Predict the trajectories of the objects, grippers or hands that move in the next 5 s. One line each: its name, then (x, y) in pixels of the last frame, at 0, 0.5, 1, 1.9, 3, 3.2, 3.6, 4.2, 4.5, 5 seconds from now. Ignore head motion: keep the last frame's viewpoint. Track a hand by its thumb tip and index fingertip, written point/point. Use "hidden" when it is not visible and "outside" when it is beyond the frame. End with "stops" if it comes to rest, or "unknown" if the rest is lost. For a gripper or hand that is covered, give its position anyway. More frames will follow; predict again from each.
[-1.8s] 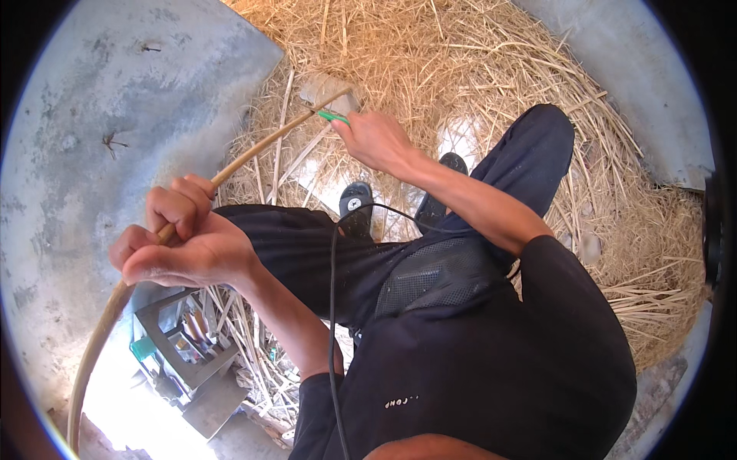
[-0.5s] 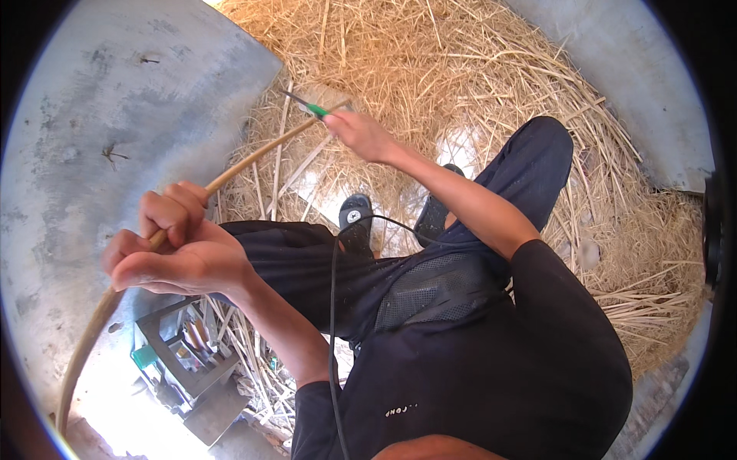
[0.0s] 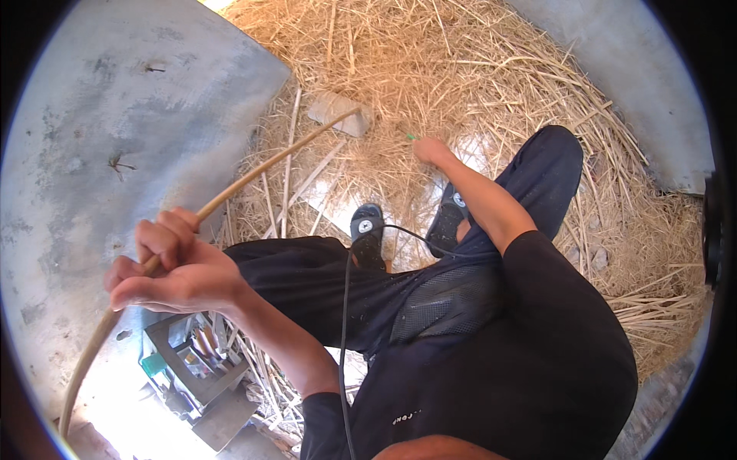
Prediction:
long bamboo strip: (153, 263) (165, 171) (169, 162) (181, 195) (156, 147) (154, 161) (157, 151) (156, 156) (151, 161) (152, 166)
green utility knife: (413, 138) (316, 125) (347, 127) (357, 146) (350, 122) (356, 124) (358, 121) (365, 122) (358, 126) (331, 92)
left hand: (113, 314)/(146, 275) (51, 229)/(96, 205) (54, 189)/(98, 192) (34, 255)/(72, 248) (43, 193)/(84, 171) (40, 217)/(78, 195) (39, 200)/(80, 183) (45, 211)/(83, 186) (43, 210)/(81, 184) (62, 203)/(84, 204)
right hand: (409, 146)/(416, 148) (333, 132)/(329, 124) (355, 135)/(363, 136) (368, 147)/(375, 157) (357, 126)/(363, 125) (359, 131)/(367, 131) (358, 125)/(364, 135) (367, 131)/(371, 134) (360, 125)/(365, 124) (341, 108)/(349, 113)

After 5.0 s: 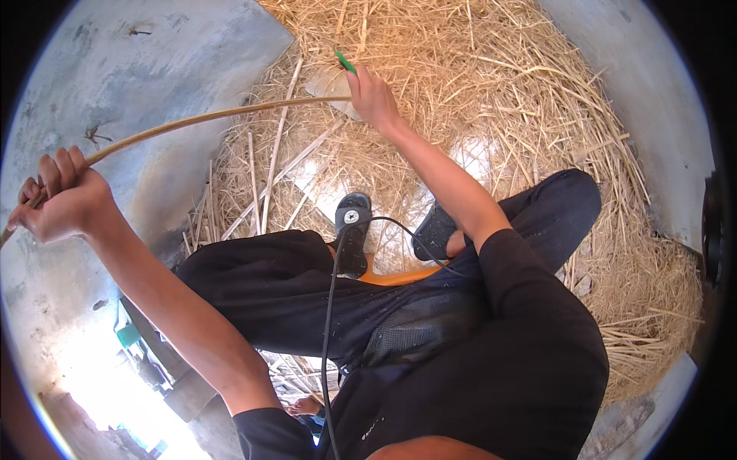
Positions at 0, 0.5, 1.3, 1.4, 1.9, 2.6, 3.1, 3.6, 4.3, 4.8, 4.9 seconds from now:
long bamboo strip: (120, 145) (118, 144) (134, 248) (139, 265) (123, 334) (135, 394) (155, 409) (147, 299) (148, 299) (180, 399) (181, 396)
green utility knife: (347, 63) (373, 79) (352, 132) (342, 129) (290, 211) (353, 222) (329, 248) (356, 202) (380, 107) (324, 164) (338, 164)
left hand: (22, 201)/(44, 199) (12, 228)/(45, 197) (51, 306)/(88, 290) (54, 320)/(94, 303) (77, 346)/(131, 337) (140, 392)/(157, 369) (151, 391)/(181, 361) (179, 245)/(166, 236) (200, 242)/(185, 246) (125, 389)/(101, 357) outside/(119, 435)
right hand: (355, 84)/(362, 90) (372, 91)/(379, 97) (363, 145)/(373, 147) (357, 151)/(364, 149) (314, 235)/(327, 229) (374, 250)/(372, 246) (355, 278)/(353, 269) (377, 213)/(379, 239) (393, 137)/(395, 150) (336, 189)/(343, 177) (349, 188)/(357, 183)

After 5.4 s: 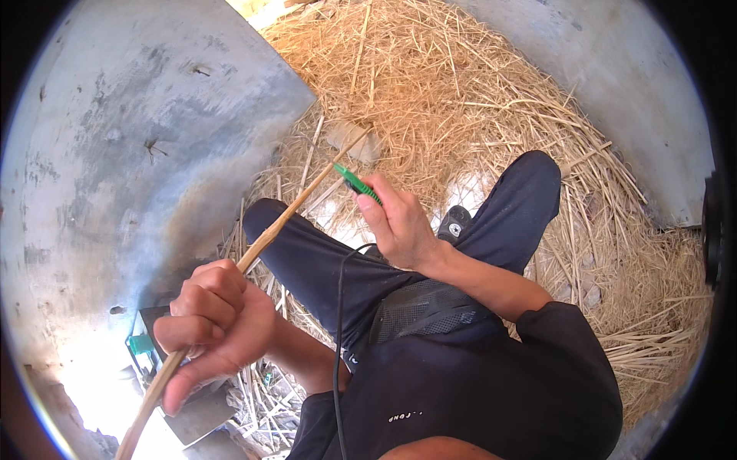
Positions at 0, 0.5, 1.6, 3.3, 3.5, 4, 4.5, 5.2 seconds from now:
long bamboo strip: (249, 256) (240, 255) (230, 261) (245, 261) (242, 266) (245, 261) (252, 256) (236, 259)
green utility knife: (354, 181) (337, 197) (346, 182) (339, 187) (348, 169) (350, 169) (338, 182) (323, 185)
left hand: (172, 409)/(205, 333) (163, 397)/(192, 327) (156, 390)/(188, 326) (151, 374)/(197, 323) (153, 375)/(199, 326) (152, 375)/(197, 325) (163, 386)/(201, 324) (152, 376)/(187, 316)
right hand: (359, 201)/(364, 199) (348, 210)/(357, 207) (352, 202)/(357, 200) (355, 196)/(360, 199) (359, 183)/(364, 185) (362, 187)/(361, 191) (353, 193)/(358, 197) (336, 197)/(342, 192)

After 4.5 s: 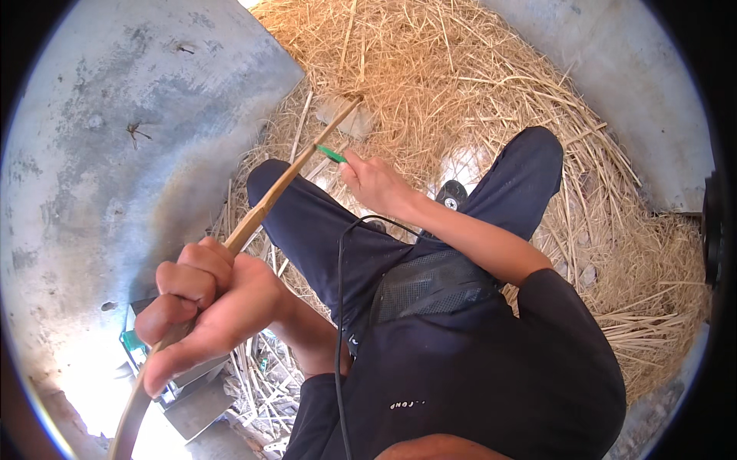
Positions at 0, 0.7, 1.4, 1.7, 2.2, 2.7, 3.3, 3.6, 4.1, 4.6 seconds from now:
long bamboo strip: (242, 232) (223, 237) (230, 226) (229, 225) (233, 222) (231, 223) (213, 211) (213, 208) (203, 211) (201, 183)
green utility knife: (330, 154) (316, 156) (342, 136) (322, 146) (343, 128) (348, 126) stops
left hand: (151, 391)/(188, 315) (139, 380)/(173, 307) (134, 372)/(172, 296) (132, 376)/(173, 304) (135, 375)/(170, 294) (138, 376)/(169, 298) (113, 351)/(152, 288) (113, 348)/(153, 283) (105, 343)/(147, 277) (88, 325)/(135, 260)
right hand: (347, 165)/(353, 169) (331, 168)/(337, 163) (352, 143)/(361, 143) (339, 154)/(344, 150) (349, 138)/(357, 138) (351, 122)/(351, 136) (349, 124)/(351, 133) (356, 132)/(361, 132) (354, 121)/(346, 131) (353, 129)/(361, 128)

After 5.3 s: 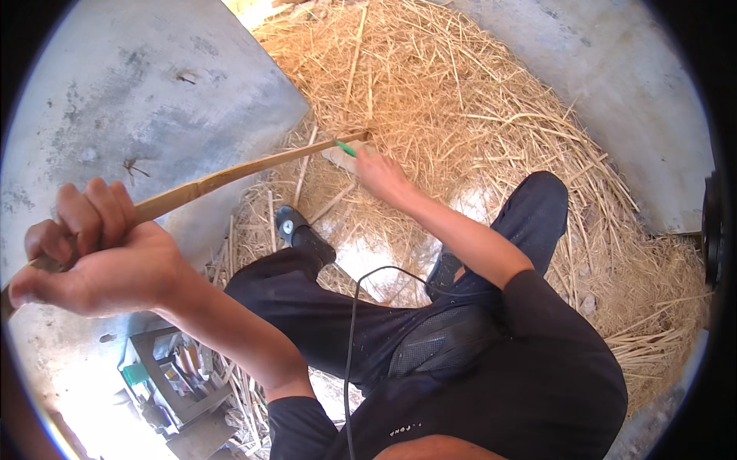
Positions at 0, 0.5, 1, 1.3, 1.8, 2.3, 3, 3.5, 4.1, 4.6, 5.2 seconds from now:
long bamboo strip: (167, 201) (154, 216) (145, 215) (167, 235) (193, 255) (196, 270) (194, 272) (188, 275) (179, 270) stops
green utility knife: (347, 148) (326, 139) (371, 148) (324, 182) (330, 184) (317, 183) (341, 171) (342, 168) (324, 158) (327, 168) (333, 126)
right hand: (359, 158)/(363, 152) (332, 153)/(333, 147) (376, 160)/(379, 168) (340, 190)/(343, 187) (345, 195)/(354, 192) (331, 196)/(337, 194) (352, 183)/(361, 181) (346, 171)/(353, 168) (332, 176)/(334, 169) (343, 173)/(350, 168) (344, 147)/(345, 159)

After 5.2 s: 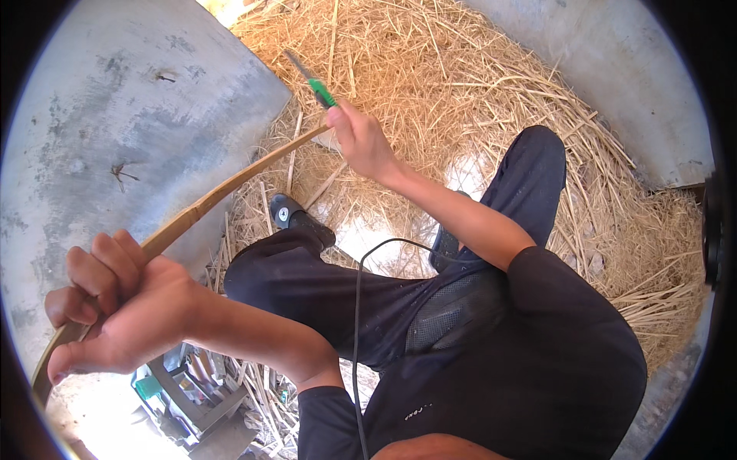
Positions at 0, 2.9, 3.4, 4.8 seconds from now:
long bamboo strip: (168, 232) hidden (183, 401) (245, 431)
green utility knife: (322, 94) (341, 100) (329, 230) (344, 240)
right hand: (336, 112)/(338, 127) (362, 124)/(357, 114) (366, 253)/(362, 235) (383, 248)/(388, 237)

